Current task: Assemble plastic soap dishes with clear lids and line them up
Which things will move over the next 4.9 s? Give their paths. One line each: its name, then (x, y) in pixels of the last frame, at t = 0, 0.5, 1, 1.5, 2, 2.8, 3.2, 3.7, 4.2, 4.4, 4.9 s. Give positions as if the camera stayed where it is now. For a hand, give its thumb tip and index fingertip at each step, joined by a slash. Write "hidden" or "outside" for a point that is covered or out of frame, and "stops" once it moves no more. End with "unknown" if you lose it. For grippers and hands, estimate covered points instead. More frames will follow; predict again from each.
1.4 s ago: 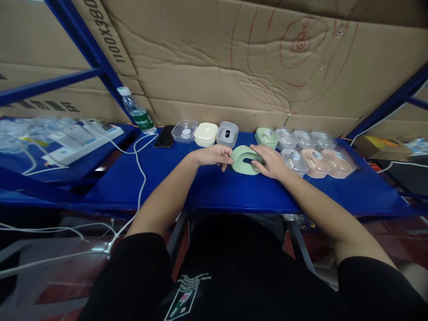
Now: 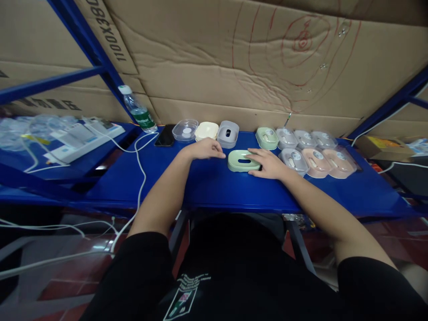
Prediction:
green slotted soap dish: (244, 160) (249, 150) (250, 150) (249, 150) (249, 150) (251, 150) (247, 153) (244, 173) (245, 177) (245, 176) (244, 172)
cream soap dish base: (207, 130) (209, 132) (221, 113) (248, 161) (245, 173) (241, 187) (241, 187) (241, 187) (241, 187) (241, 187) (241, 184)
left hand: (226, 157)/(221, 155) (207, 144)/(207, 141) (214, 137)/(210, 135) (233, 168)/(231, 164) (229, 173)/(225, 174) (236, 161)/(235, 153) (240, 153)/(237, 141) (242, 169)/(239, 164) (240, 172)/(237, 167) (240, 171)/(237, 166) (239, 167)/(237, 163)
right hand: (248, 173)/(243, 157) (256, 162)/(248, 152) (253, 159)/(256, 135) (255, 161)/(249, 154) (250, 164)/(246, 164) (254, 158)/(254, 156) (255, 163)/(253, 160) (248, 186)/(253, 180) (248, 189)/(240, 170) (250, 188)/(238, 167) (248, 185)/(238, 162)

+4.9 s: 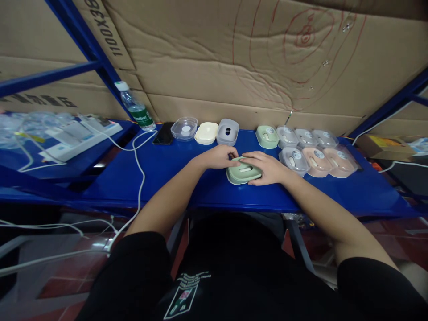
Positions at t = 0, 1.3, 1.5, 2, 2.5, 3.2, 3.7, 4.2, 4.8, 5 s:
green slotted soap dish: (244, 171) (242, 166) (242, 167) (241, 166) (241, 165) (241, 167) (241, 167) (242, 166) (243, 160) (244, 159)
clear plastic lid: (185, 128) (185, 128) (187, 127) (189, 127) (207, 136) (241, 154) (242, 161) (243, 161) (244, 156) (245, 155)
left hand: (239, 165)/(236, 162) (233, 154)/(233, 150) (204, 126)/(201, 123) (190, 131)/(190, 133) unknown
right hand: (248, 184)/(238, 161) (247, 185)/(239, 160) (248, 180)/(241, 158) (248, 180)/(240, 157) (248, 175)/(244, 149) (249, 171)/(248, 147) (251, 174)/(246, 154) (250, 175)/(246, 151) (250, 169)/(249, 143) (249, 170)/(249, 143)

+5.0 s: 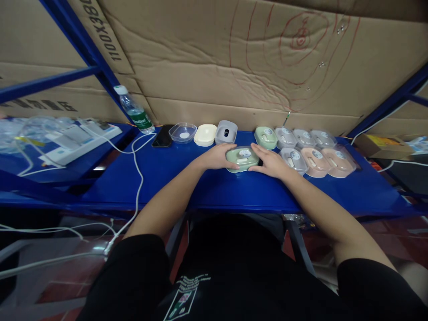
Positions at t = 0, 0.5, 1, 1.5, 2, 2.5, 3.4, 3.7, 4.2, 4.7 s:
green slotted soap dish: (242, 160) (245, 162) (263, 163) (267, 163) (270, 158) stops
clear plastic lid: (243, 156) (245, 158) (263, 160) (267, 160) (271, 154) stops
cream soap dish base: (205, 135) (205, 135) (205, 135) (205, 135) (205, 135) (201, 130) (226, 160) (225, 169) (223, 170) (221, 171)
left hand: (237, 169)/(239, 148) (245, 170)/(243, 150) (245, 169)/(245, 156) (233, 152)/(232, 143) (207, 147)/(203, 143) (204, 135)/(199, 133) (223, 149)/(218, 149) (221, 149)/(213, 149) (219, 145)/(221, 144) (218, 136)/(211, 138)
right hand: (248, 171)/(247, 144) (243, 176)/(238, 157) (260, 167)/(254, 156) (255, 166)/(256, 158) (218, 174)/(221, 171) (225, 161)/(224, 159) (233, 164)/(224, 148) (231, 171)/(225, 167) (226, 168)/(222, 161) (234, 151)/(230, 137)

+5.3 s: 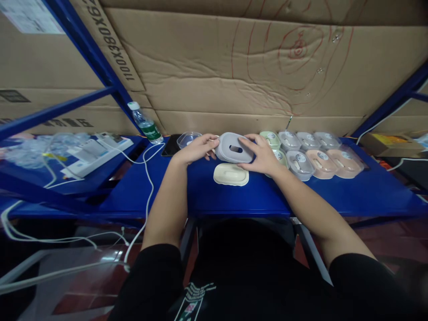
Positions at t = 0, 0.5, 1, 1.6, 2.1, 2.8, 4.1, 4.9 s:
cream soap dish base: (231, 175) (231, 175) (231, 175) (227, 183) hidden hidden hidden hidden
gray slotted soap dish: (235, 148) (232, 165) (231, 170) stops
clear plastic lid: (188, 139) (188, 139) (188, 139) (188, 139) (188, 139) (193, 140) (229, 164) (229, 165)
left hand: (221, 141)/(220, 143) (223, 175)/(232, 158) (220, 177)/(227, 163) (224, 173)/(226, 165) (221, 159)/(220, 155) (191, 142)/(187, 142) (220, 151)/(215, 158) (222, 160)/(215, 164)
right hand: (238, 166)/(236, 138) (235, 178)/(231, 154) (235, 185)/(227, 157) (234, 187)/(228, 159) (232, 183)/(228, 159) (232, 182)/(228, 159) (231, 175)/(226, 155) (230, 177)/(226, 158)

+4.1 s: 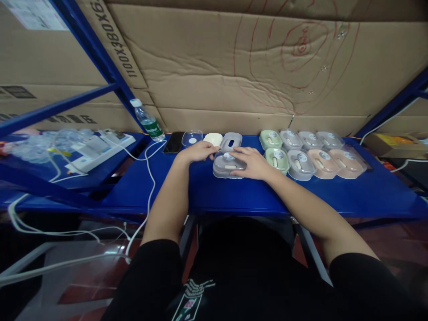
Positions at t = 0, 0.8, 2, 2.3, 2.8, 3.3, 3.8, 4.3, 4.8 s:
gray slotted soap dish: (229, 168) (229, 168) (245, 156) (249, 150) (252, 145) (251, 140) stops
clear plastic lid: (229, 161) (229, 163) (246, 153) (249, 146) (252, 141) (251, 137) stops
cream soap dish base: (213, 139) (213, 139) (213, 139) (213, 139) (213, 139) (213, 139) (212, 141) (216, 144) (224, 154)
left hand: (220, 149)/(216, 156) (223, 158)/(215, 162) (241, 162)/(232, 164) (242, 159)/(235, 165) (245, 169)/(244, 164) (244, 170)/(242, 166) (217, 153)/(216, 144) (218, 151)/(220, 149) (216, 138)/(217, 138)
right hand: (231, 173)/(227, 153) (231, 175)/(226, 156) (253, 152)/(247, 150) (247, 159)/(244, 162) (255, 156)/(254, 155) (243, 161)/(244, 144) (237, 166)/(234, 152) (236, 168)/(231, 153) (231, 174)/(229, 138)

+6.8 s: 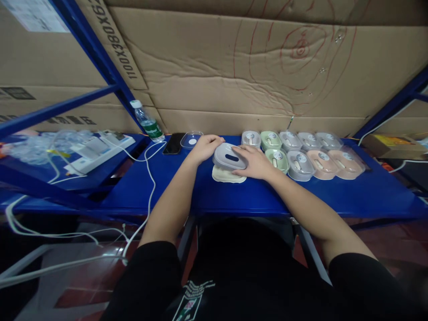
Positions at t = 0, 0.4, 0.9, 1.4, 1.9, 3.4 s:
gray slotted soap dish: (230, 157) (228, 167) (227, 170) (227, 168) (225, 163) (223, 160)
clear plastic lid: (191, 139) (191, 139) (191, 139) (191, 139) (191, 139) (224, 151)
left hand: (224, 139)/(223, 145) (226, 151)/(218, 158) (226, 163)/(222, 163) (227, 159)/(223, 160) (224, 154)/(221, 153) (221, 142)/(216, 143)
right hand: (233, 172)/(231, 147) (231, 179)/(226, 156) (229, 183)/(225, 157) (234, 180)/(226, 156) (229, 181)/(227, 155) (232, 162)/(231, 141)

